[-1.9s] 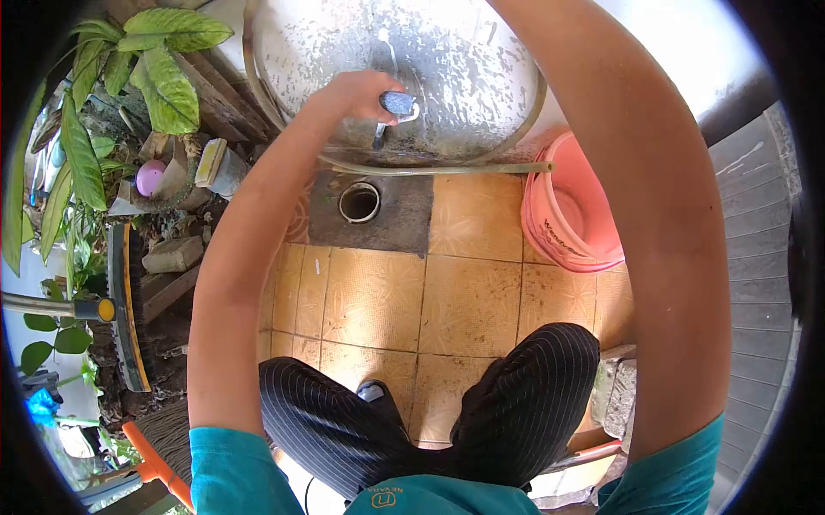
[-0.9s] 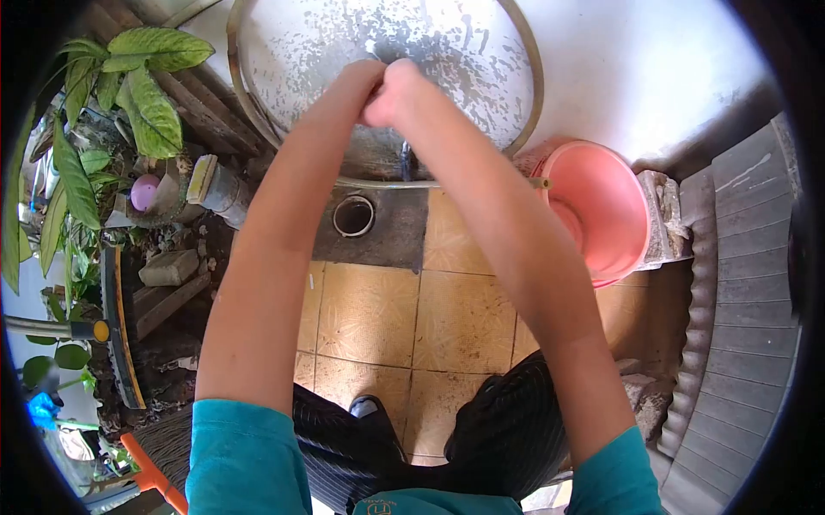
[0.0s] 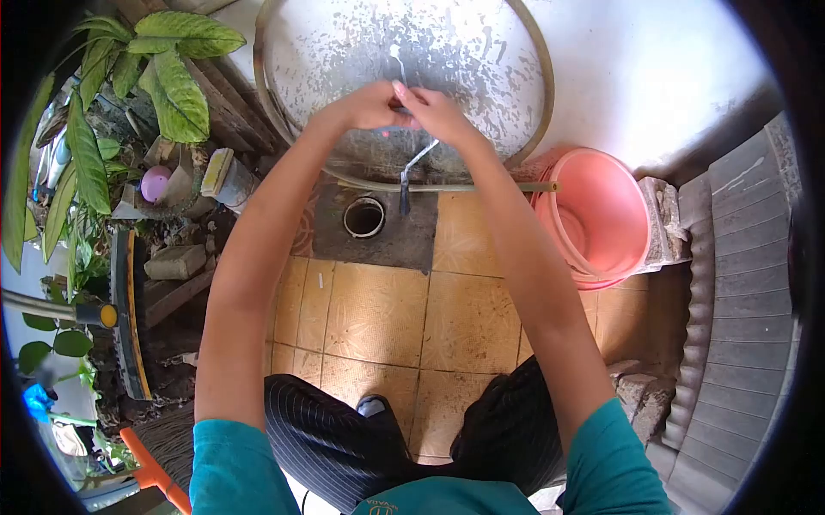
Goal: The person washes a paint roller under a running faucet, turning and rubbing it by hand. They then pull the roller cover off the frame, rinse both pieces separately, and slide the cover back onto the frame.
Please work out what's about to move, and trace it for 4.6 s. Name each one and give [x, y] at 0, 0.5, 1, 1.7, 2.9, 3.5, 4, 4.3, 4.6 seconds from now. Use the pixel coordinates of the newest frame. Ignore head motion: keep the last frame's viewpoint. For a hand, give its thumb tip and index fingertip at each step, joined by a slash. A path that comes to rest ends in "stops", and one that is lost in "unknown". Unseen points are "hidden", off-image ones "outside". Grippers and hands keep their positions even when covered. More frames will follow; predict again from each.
small paint roller with blue-gray cover and black handle: [428, 147] [441, 156] [418, 157] [398, 162] [403, 64] [412, 36] [416, 50] [431, 28] [453, 32]
left hand: [414, 124]/[419, 111] [401, 122]/[413, 99] [387, 118]/[391, 106] [375, 129]/[377, 119] [343, 15]/[343, 8] [324, 27]/[322, 27] [396, 27]/[368, 41] [389, 12]/[359, 21] [402, 35]/[399, 41]
right hand: [395, 91]/[404, 109] [411, 120]/[418, 127] [397, 136]/[408, 129] [392, 139]/[405, 129] [377, 66]/[400, 36] [426, 126]/[434, 128] [459, 119]/[471, 120] [486, 115]/[500, 111] [523, 102]/[534, 102]

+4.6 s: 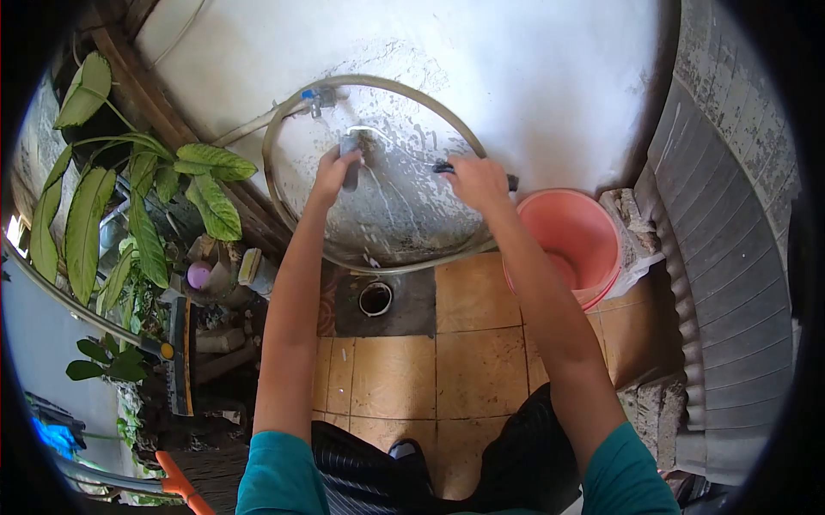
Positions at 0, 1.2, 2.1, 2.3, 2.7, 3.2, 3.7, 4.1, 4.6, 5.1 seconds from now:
small paint roller with blue-gray cover and black handle: [387, 140] [367, 168] [368, 168] [365, 164] [367, 166] [371, 171] [379, 178] [377, 174] [376, 175] [372, 167]
left hand: [356, 151]/[357, 155] [350, 170]/[362, 161] [339, 165]/[350, 156] [335, 162]/[336, 156] [335, 163]/[338, 155] [336, 171]/[339, 169] [346, 180]/[355, 174] [336, 176]/[347, 169] [336, 178]/[343, 172] [333, 169]/[343, 177]
right hand: [445, 175]/[456, 172] [405, 177]/[404, 168] [413, 187]/[413, 175] [418, 188]/[419, 175] [420, 196]/[424, 181] [429, 194]/[429, 178] [441, 193]/[440, 179] [437, 192]/[435, 178] [434, 195]/[433, 183] [423, 200]/[430, 191]

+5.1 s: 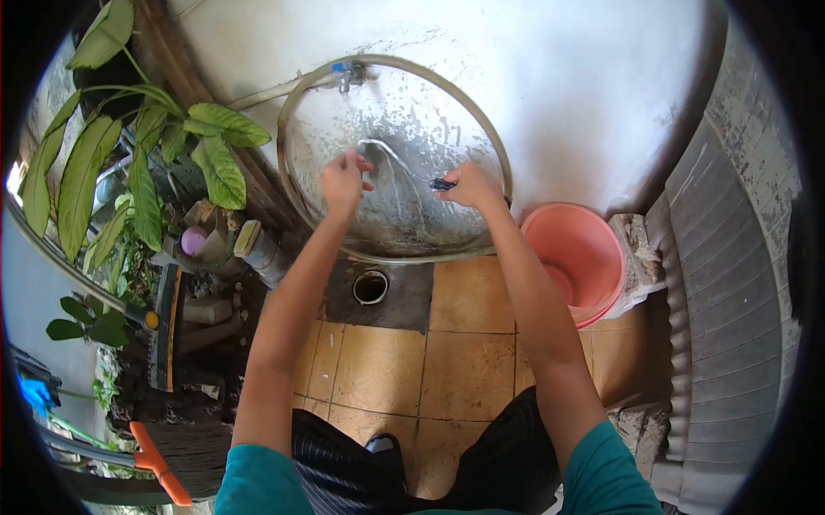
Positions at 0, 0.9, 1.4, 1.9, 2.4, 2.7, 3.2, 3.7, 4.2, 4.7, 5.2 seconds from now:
small paint roller with blue-gray cover and black handle: [392, 153] [388, 157] [378, 185] [400, 213] [392, 216] [390, 216] [387, 217] [396, 187] stops
left hand: [352, 149]/[361, 159] [336, 164]/[335, 161] [336, 182]/[327, 171] [381, 164]/[375, 154] [373, 166]/[368, 155] [373, 166]/[368, 154] [372, 165]/[366, 151] [375, 202]/[372, 185] [388, 165]/[381, 159] [389, 163]/[387, 181] [389, 162]/[388, 178]
right hand: [439, 195]/[447, 186] [412, 226]/[431, 231] [389, 247]/[398, 262] [416, 234]/[411, 245] [409, 234]/[404, 243] [409, 235]/[404, 245] [410, 234]/[403, 245] [427, 260]/[434, 246] [429, 243]/[432, 223] [427, 237]/[430, 219] [426, 232]/[429, 212]

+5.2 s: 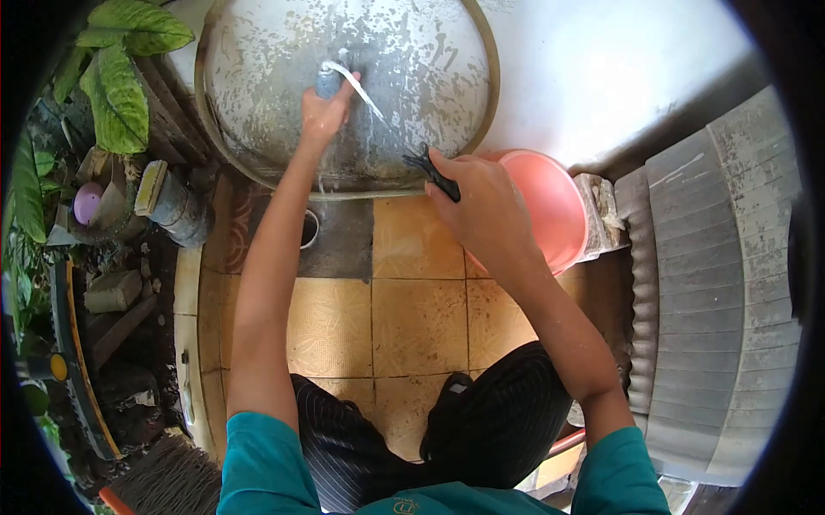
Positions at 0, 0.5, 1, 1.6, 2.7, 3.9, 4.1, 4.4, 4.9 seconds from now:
small paint roller with blue-gray cover and black handle: [375, 111] [400, 52] [426, 13] [419, 18] [395, 47] [409, 33] [403, 38] [372, 43] [411, 37]
left hand: [357, 77]/[351, 98] [357, 23]/[360, 16] outside/[374, 6] outside/[348, 16] [357, 54]/[352, 56] [358, 22]/[350, 38] [354, 30]/[336, 55] [322, 40]/[314, 59] [349, 20]/[348, 29]
right hand: [437, 184]/[438, 156] [488, 147]/[486, 116] [538, 107]/[539, 79] [539, 83]/[537, 57] [532, 98]/[519, 79] [540, 103]/[530, 83] [530, 107]/[519, 89] [488, 91]/[477, 75] [519, 94]/[517, 79]

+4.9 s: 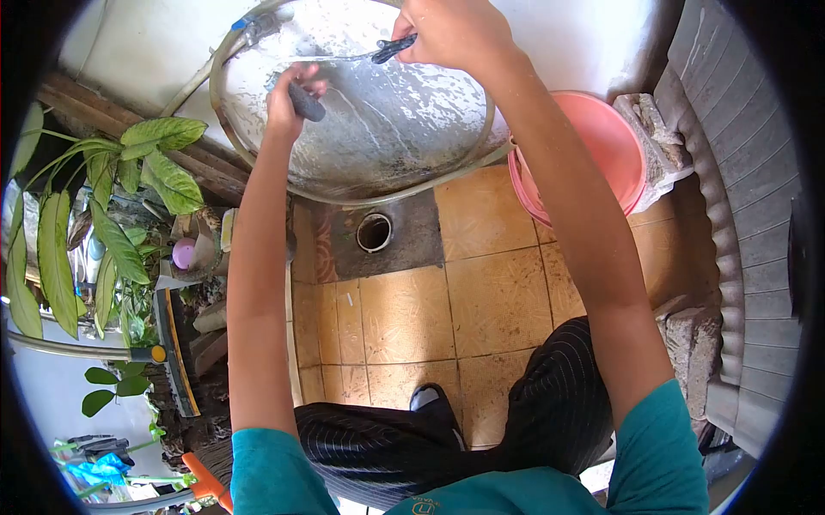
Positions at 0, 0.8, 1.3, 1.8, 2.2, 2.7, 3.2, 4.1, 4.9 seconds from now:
small paint roller with blue-gray cover and black handle: [329, 58] [331, 61] [319, 53] [325, 27] [346, 98] [344, 89] [344, 94] [360, 125] [364, 153]
left hand: [295, 66]/[303, 70] [297, 76]/[301, 87] [258, 61]/[274, 55] [257, 74]/[272, 71] [281, 68]/[265, 55] [305, 59]/[303, 59] [300, 56]/[299, 77] [233, 27]/[242, 27] [303, 129]/[307, 122]
right hand: [419, 50]/[413, 37] [416, 50]/[411, 41] [417, 49]/[413, 35] [409, 50]/[421, 48] [395, 78]/[414, 101] [399, 91]/[419, 99] [387, 93]/[412, 102] [405, 120]/[430, 121] [389, 161]/[410, 152]

